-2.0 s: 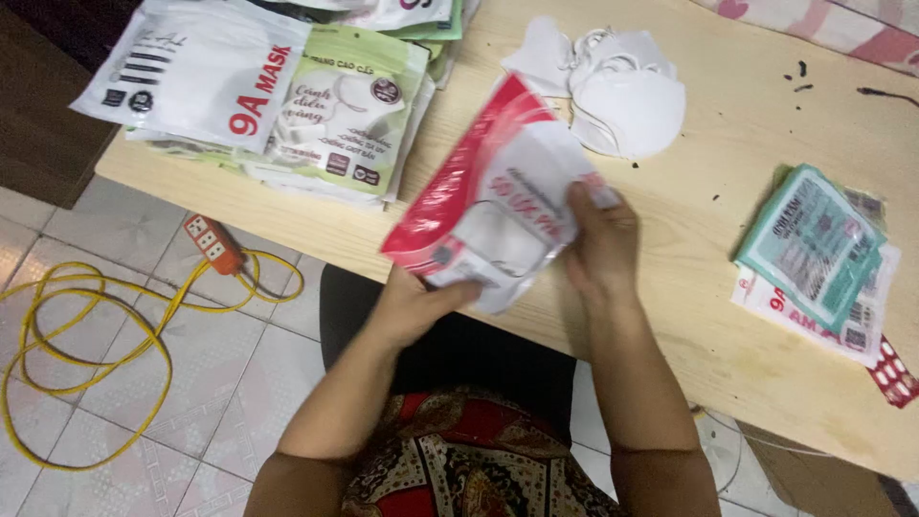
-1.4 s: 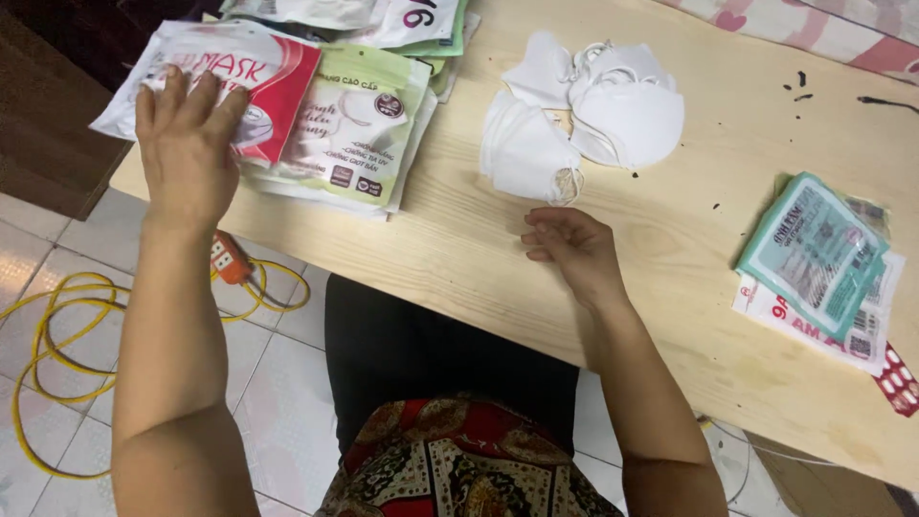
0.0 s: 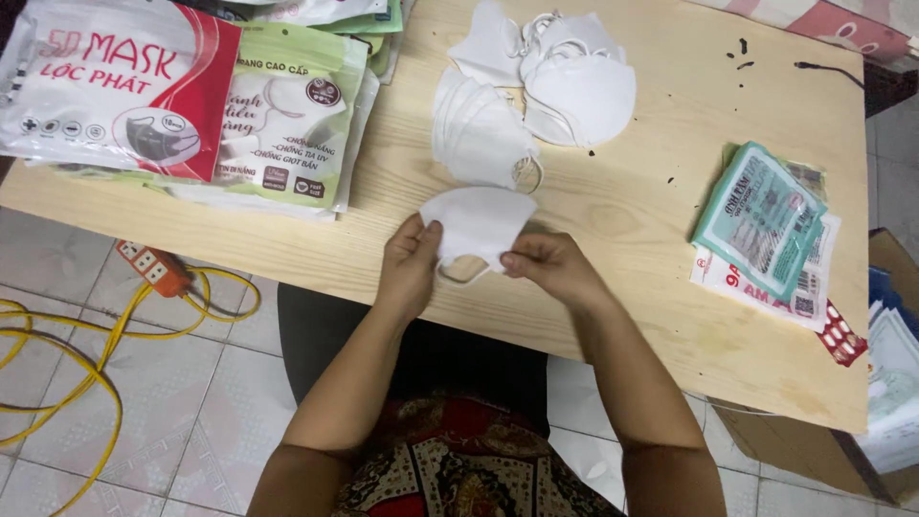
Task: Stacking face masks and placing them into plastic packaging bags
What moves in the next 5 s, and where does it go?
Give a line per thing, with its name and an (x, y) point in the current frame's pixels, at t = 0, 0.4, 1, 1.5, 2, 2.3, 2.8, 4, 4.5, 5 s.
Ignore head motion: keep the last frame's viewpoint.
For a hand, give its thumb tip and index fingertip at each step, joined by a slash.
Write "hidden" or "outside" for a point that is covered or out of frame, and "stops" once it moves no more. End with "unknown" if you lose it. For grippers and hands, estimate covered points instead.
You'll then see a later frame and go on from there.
stack of white face masks: (477, 227) (460, 251) (463, 254) (478, 256) (476, 258) (482, 256) (483, 254) stops
fanned pile of white face masks: (481, 132) (481, 132) (481, 132) (481, 132) (481, 132) (481, 132) (461, 146) (579, 183) (584, 168) (584, 168)
left hand: (436, 220)/(446, 209) (426, 229)/(439, 218) (421, 223)/(435, 212) (441, 218)/(453, 204) (455, 225)/(461, 206) (453, 228)/(464, 215) (455, 227)/(466, 213) (463, 214)/(472, 203) (456, 214)/(470, 203) (464, 216)/(474, 204)
right hand: (505, 260)/(504, 253) (478, 168)/(452, 126) (520, 202)/(521, 178) (465, 253)/(464, 234) (451, 258)/(462, 239) (498, 169)/(468, 129) (473, 124)/(462, 109) (569, 194)/(577, 163) (519, 230)/(524, 211) (497, 233)/(501, 214)

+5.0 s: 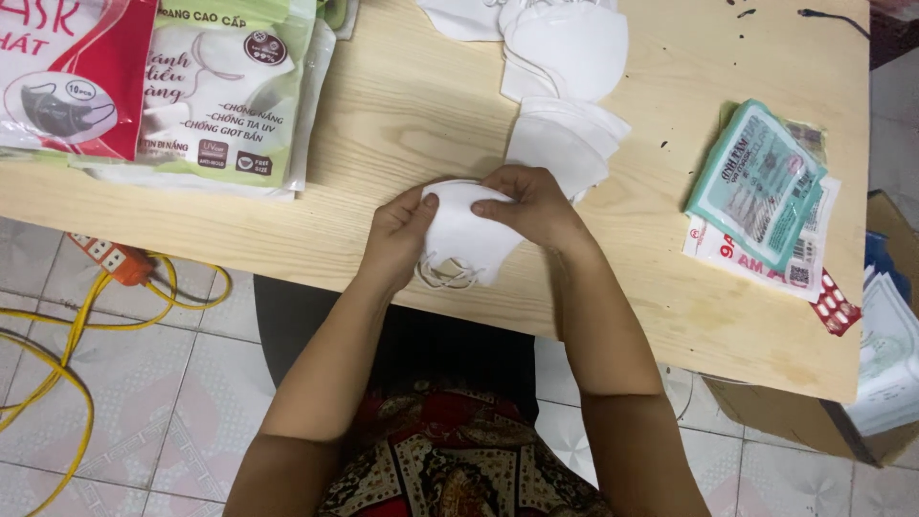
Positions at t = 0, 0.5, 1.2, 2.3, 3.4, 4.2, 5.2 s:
stack of white face masks: (465, 230) (466, 229) (459, 230) (450, 228) (476, 189) (466, 178) (478, 183)
left hand: (438, 192)/(449, 179) (433, 195)/(444, 184) (432, 192)/(443, 181) (423, 187)/(437, 175) (443, 153)/(452, 137) (444, 139)/(454, 128) (442, 136)/(459, 131)
right hand: (475, 210)/(478, 189) (546, 164)/(572, 126) (565, 171)/(574, 151) (538, 156)/(540, 143) (557, 156)/(593, 111) (613, 128)/(620, 118) (522, 154)/(522, 140)

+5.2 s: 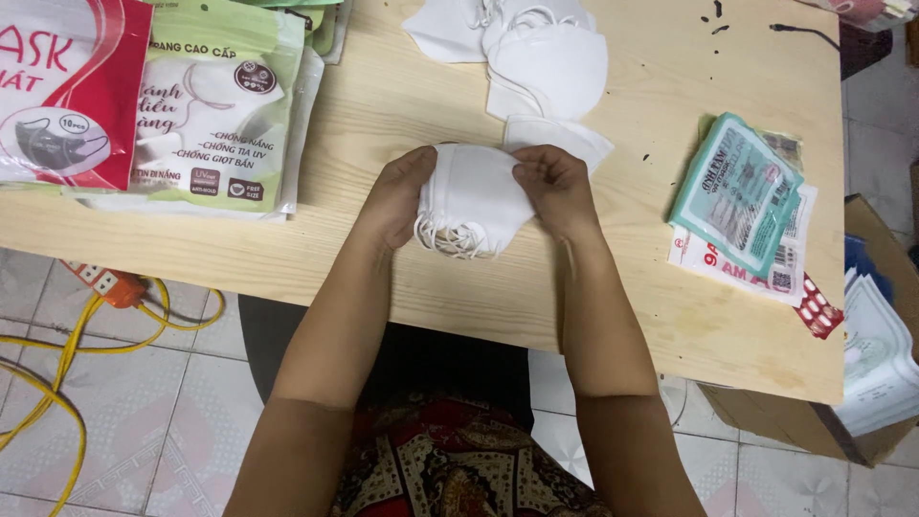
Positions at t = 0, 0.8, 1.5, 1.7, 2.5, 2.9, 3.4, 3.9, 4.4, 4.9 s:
fanned pile of white face masks: (557, 141) (557, 141) (557, 141) (557, 141) (557, 141) (557, 141) (557, 141) (557, 141) (553, 144) (583, 117)
left hand: (435, 153)/(451, 149) (443, 146)/(464, 145) (451, 167)/(457, 152) (444, 166)/(447, 144) (450, 169)/(438, 130) (449, 172)/(442, 136) (452, 175)/(445, 137) (447, 165)/(439, 133) (452, 170)/(434, 127) (448, 169)/(434, 126)
right hand: (513, 168)/(513, 156) (504, 176)/(504, 159) (569, 152)/(578, 143) (617, 129)/(625, 125) (548, 154)/(547, 144) (548, 159)/(563, 145) (563, 156)/(565, 149) (537, 160)/(536, 158) (570, 139)/(595, 118) (625, 122)/(627, 118)

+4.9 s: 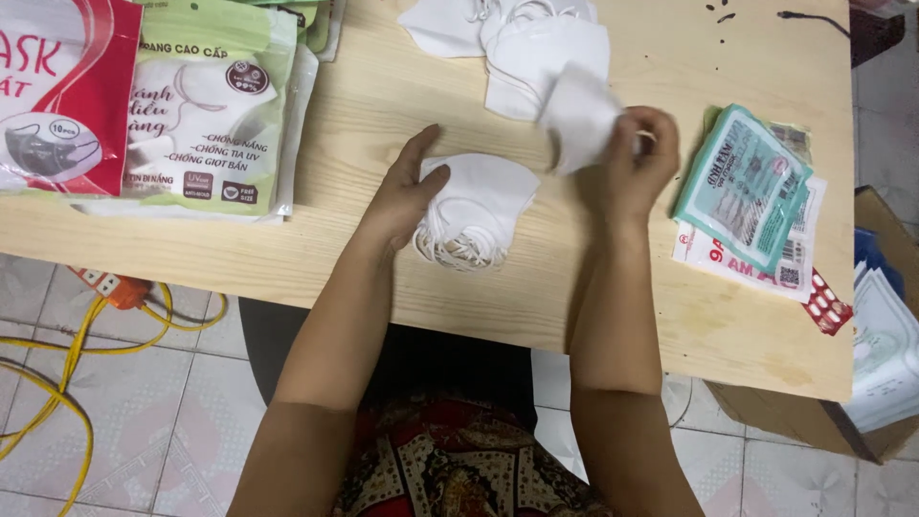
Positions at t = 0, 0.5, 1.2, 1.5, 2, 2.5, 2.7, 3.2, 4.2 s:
stack of white face masks: (471, 208) (469, 206) (458, 175) (465, 173) (470, 172) (472, 187) (456, 187) (471, 199) (435, 206)
left hand: (446, 169)/(432, 125) (459, 176)/(433, 125) (385, 135)/(437, 126) (391, 149)/(428, 137) (393, 153)/(434, 133) (392, 125)/(458, 144) (442, 168)/(445, 150) (462, 184)/(457, 150) (400, 134)/(422, 160)
right hand: (626, 118)/(629, 114) (513, 170)/(514, 157) (478, 217)/(484, 151) (471, 203)/(489, 150) (478, 198)/(488, 168) (487, 182)/(493, 161) (490, 177)/(479, 157) (487, 200)/(494, 173) (457, 221)/(454, 195)

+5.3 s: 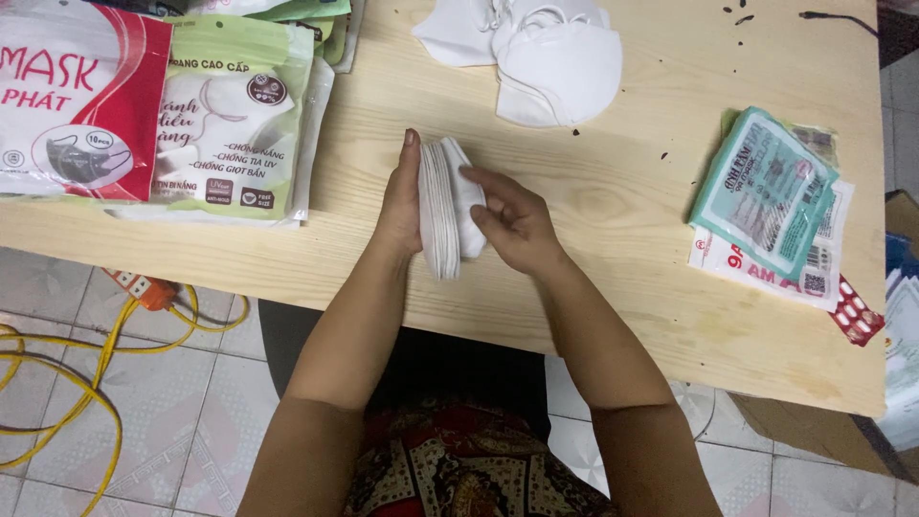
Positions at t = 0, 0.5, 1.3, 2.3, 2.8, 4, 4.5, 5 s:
stack of white face masks: (448, 207) (449, 208) (452, 206) (456, 208) (459, 209) (461, 210) (466, 208) (489, 157)
left hand: (420, 133)/(453, 157) (416, 141)/(446, 159) (420, 132)/(452, 158) (427, 134)/(449, 158) (431, 133)/(451, 157) (430, 137)/(452, 152) (433, 139)/(446, 160) (504, 205)/(497, 184)
right hand: (470, 205)/(460, 173) (460, 222)/(458, 186) (471, 209)/(466, 168) (464, 214)/(463, 179) (471, 207)/(465, 178) (478, 201)/(464, 177) (466, 215)/(496, 139) (521, 173)/(548, 144)

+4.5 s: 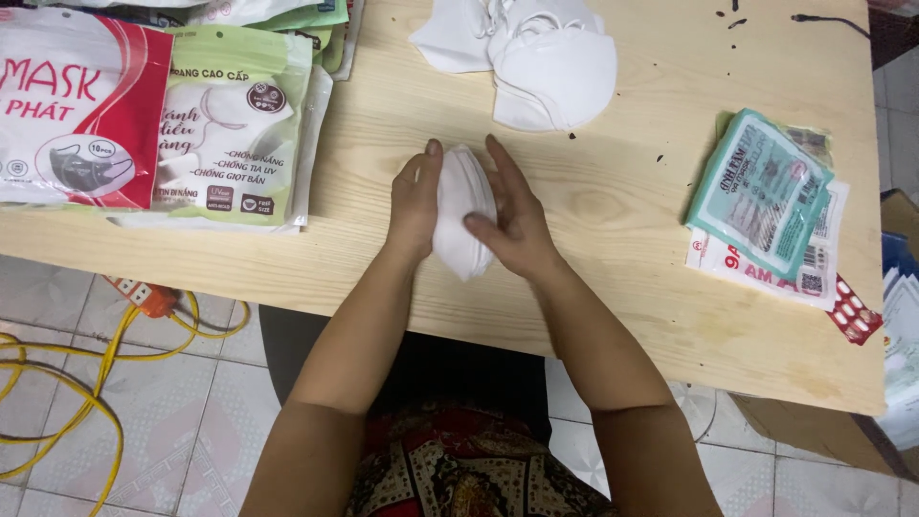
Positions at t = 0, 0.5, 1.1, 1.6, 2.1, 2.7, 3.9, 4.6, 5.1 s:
stack of white face masks: (462, 211) (485, 161) (481, 162) (441, 138) (372, 123) (237, 211) (405, 219) (579, 256) (577, 259)
teal plastic packaging bag: (758, 194) (758, 194) (758, 194) (765, 191) (617, 175) (434, 243) (468, 166) (420, 184) (410, 190)
left hand: (429, 143)/(443, 164) (500, 207)/(493, 188) (460, 200)/(471, 162) (439, 173)/(431, 157) (394, 158)/(371, 149) (294, 227)/(312, 238) (409, 253)/(406, 236) (437, 265)/(449, 243) (455, 243)/(454, 235)
right hand: (462, 218)/(491, 142) (517, 176)/(543, 148) (501, 187)/(522, 125) (683, 259)/(711, 184) (679, 204)/(689, 170) (416, 206)/(428, 176) (495, 267)/(478, 228) (588, 254)/(596, 238) (582, 254)/(591, 237)

